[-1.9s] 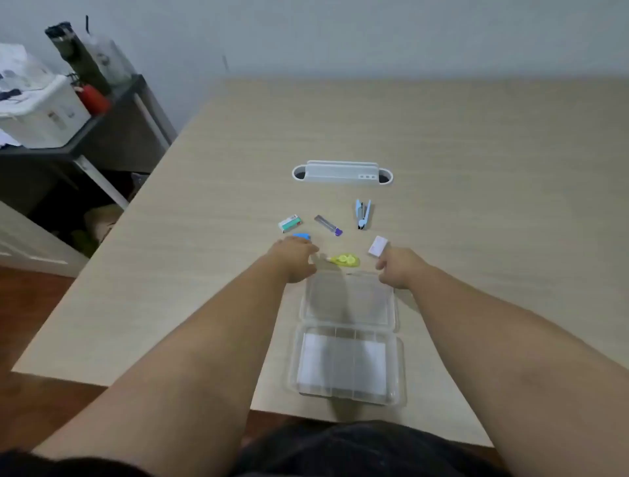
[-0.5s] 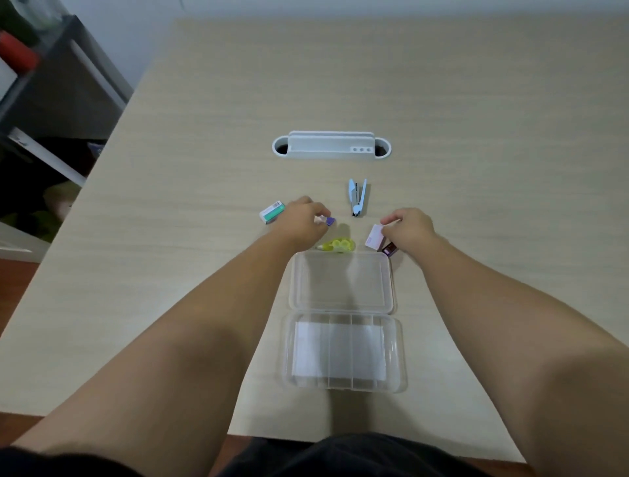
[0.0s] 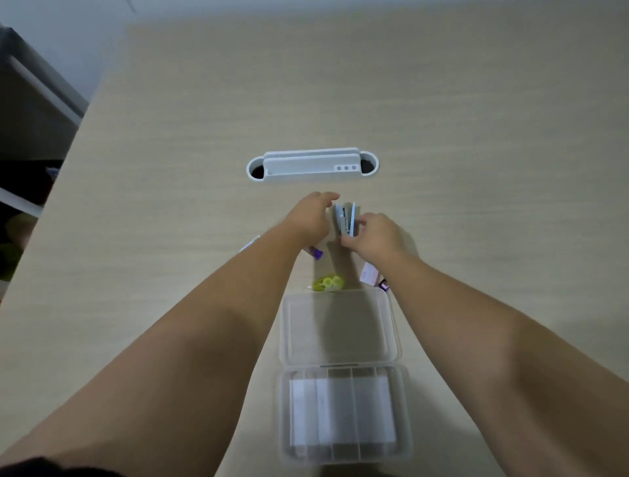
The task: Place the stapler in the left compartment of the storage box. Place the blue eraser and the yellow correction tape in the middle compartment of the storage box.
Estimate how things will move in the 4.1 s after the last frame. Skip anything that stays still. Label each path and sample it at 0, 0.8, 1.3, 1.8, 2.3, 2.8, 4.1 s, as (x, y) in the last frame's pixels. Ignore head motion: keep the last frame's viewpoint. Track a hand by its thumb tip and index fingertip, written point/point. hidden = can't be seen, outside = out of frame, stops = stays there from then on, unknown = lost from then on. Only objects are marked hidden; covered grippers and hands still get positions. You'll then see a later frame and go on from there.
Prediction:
light blue stapler: (346, 219) (330, 259) (295, 415) (286, 440) (292, 440) (295, 440) (291, 415)
blue eraser: (267, 293) (267, 293) (267, 293) (267, 293) (267, 293) (267, 293) (269, 279)
left hand: (318, 220)/(335, 194) (322, 280)/(314, 253) (310, 429)/(286, 420) (303, 434)/(283, 437) (312, 436)/(288, 434) (326, 471)/(291, 434) (269, 293)/(264, 260)
right hand: (337, 238)/(352, 225) (348, 261)/(340, 245) (311, 382)/(296, 377) (295, 384)/(278, 386) (299, 385)/(287, 389) (301, 382)/(279, 383) (328, 279)/(325, 265)

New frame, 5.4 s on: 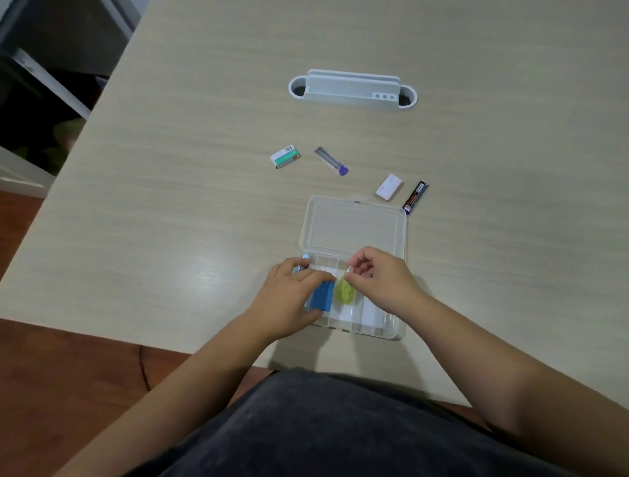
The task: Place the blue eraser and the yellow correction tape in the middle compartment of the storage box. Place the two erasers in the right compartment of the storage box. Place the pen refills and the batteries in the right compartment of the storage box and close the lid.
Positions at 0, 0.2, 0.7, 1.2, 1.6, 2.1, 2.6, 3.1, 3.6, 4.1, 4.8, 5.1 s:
green and white eraser: (285, 156) (285, 156) (285, 156) (296, 152) (316, 163) (374, 299) (371, 310) stops
pale pink eraser: (389, 187) (389, 187) (389, 187) (385, 181) (381, 221) (420, 251) (384, 271) (369, 272) stops
clear refill tube with purple cap: (331, 161) (331, 161) (331, 161) (331, 161) (331, 161) (331, 161) (331, 161) (331, 161) (331, 161) (336, 163) (358, 184) (367, 232)
black refill case: (415, 197) (415, 197) (415, 197) (415, 197) (415, 197) (415, 197) (415, 197) (415, 197) (415, 197) (415, 189) (406, 249) (402, 288)
left hand: (320, 309)/(332, 276) (322, 309)/(330, 271) (313, 205)/(310, 186) (280, 167)/(299, 143) (314, 176)/(316, 138) (379, 310)/(382, 284) (385, 316)/(371, 310) (338, 280)/(340, 274) (322, 205)/(326, 194) (315, 162)/(339, 154) (353, 199)/(352, 185) (382, 254)/(377, 230)
right hand: (347, 273)/(349, 269) (345, 280)/(348, 271) (390, 201)/(385, 192) (376, 190)/(380, 172) (367, 238)/(369, 208) (401, 263)/(406, 243) (394, 263)/(378, 252) (374, 264)/(365, 253) (398, 223)/(395, 214) (410, 203)/(416, 183) (397, 266)/(395, 241) (391, 308)/(393, 267)

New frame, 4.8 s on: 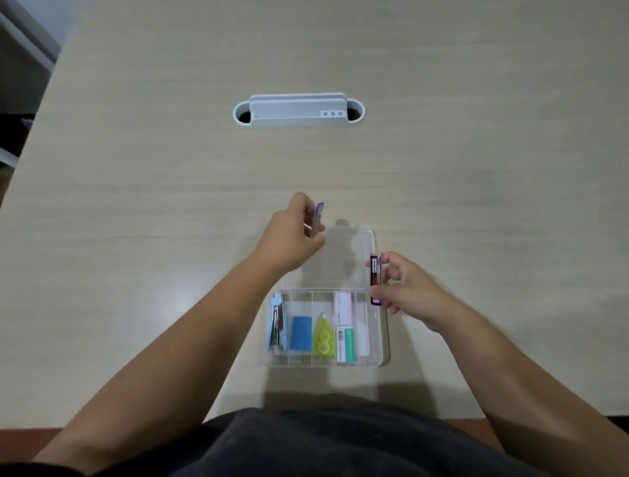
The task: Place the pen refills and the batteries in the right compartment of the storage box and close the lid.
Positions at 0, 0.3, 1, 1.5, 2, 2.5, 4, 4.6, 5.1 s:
clear refill tube with purple cap: (316, 219) (333, 272) (360, 309) (380, 338) (373, 348) (366, 339) stops
black refill case: (375, 280) (378, 324) (382, 362) stops
clear plastic storage box: (326, 303) (326, 303) (326, 303) (326, 303) (322, 303) (323, 315) (326, 309) (319, 275) (311, 192)
left hand: (316, 231)/(312, 217) (354, 286)/(344, 261) (359, 303)/(354, 284) (280, 273)/(267, 253) (272, 279)/(270, 255) (256, 286)/(267, 268) (294, 353)/(289, 292) (287, 311)/(291, 286) (279, 218)/(286, 199)
right hand: (371, 293)/(365, 267) (372, 336)/(367, 292) (366, 325)/(372, 313) (384, 342)/(387, 334) (365, 341)/(369, 337) (392, 290)/(385, 300) (363, 332)/(358, 280) (356, 299)/(341, 282) (349, 213)/(333, 196)

